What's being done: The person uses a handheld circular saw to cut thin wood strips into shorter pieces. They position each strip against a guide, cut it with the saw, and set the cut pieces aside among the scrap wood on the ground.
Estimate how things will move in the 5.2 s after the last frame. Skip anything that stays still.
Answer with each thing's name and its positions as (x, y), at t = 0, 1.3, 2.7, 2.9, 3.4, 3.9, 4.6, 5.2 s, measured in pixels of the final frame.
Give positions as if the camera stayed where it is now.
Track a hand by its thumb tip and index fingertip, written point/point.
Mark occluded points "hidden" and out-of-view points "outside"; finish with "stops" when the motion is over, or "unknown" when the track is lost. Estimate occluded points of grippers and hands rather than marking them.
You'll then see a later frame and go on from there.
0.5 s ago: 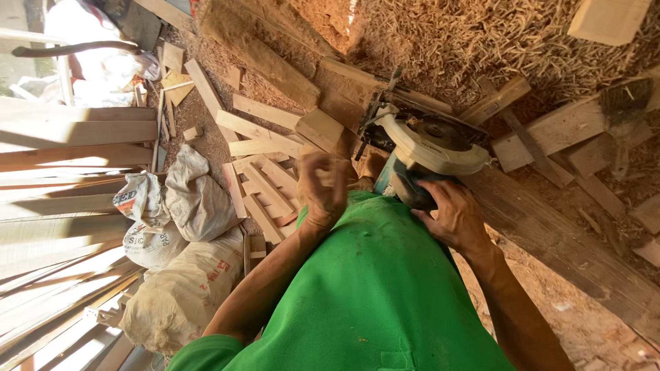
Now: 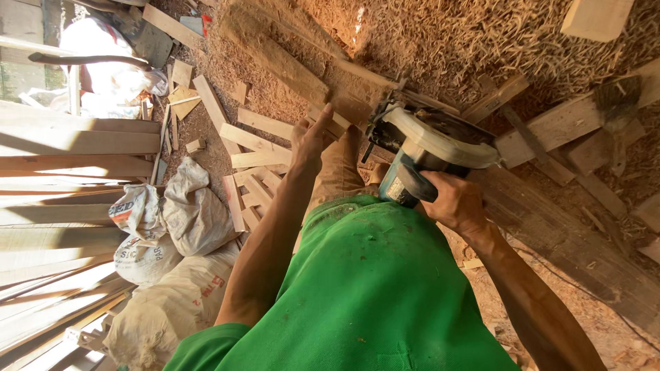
teal and silver circular saw with guide: (428, 149) (352, 188) (310, 173) (304, 169) (286, 153) (233, 124) (458, 202) (463, 212)
short pale wood strip: (332, 122) hidden (326, 129) (326, 129) (326, 129) (326, 129) (332, 114) (335, 160)
left hand: (327, 106)/(328, 110) (303, 157)/(299, 160) (260, 145)/(261, 150) (255, 142)/(256, 145) (236, 126)/(239, 130) (180, 95)/(181, 99) (335, 108)/(331, 132) (344, 218)/(316, 180)
right hand: (419, 191)/(423, 171) (338, 244)/(339, 215) (301, 235)/(299, 215) (291, 233)/(292, 209) (264, 212)/(262, 179) (215, 177)/(214, 161) (443, 242)/(462, 234) (454, 254)/(466, 253)

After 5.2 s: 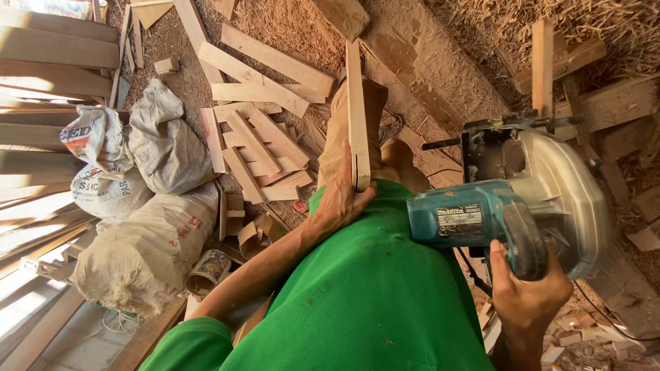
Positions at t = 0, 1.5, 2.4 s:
teal and silver circular saw with guide: (516, 201) (486, 177) (397, 164)
short pale wood strip: (357, 115) (353, 71) hidden
left hand: (369, 187)/(339, 139) (353, 69)/(369, 52) (334, 112)/(327, 118)
right hand: (497, 244)/(509, 243) (450, 234)/(467, 208) (379, 231)/(386, 198)

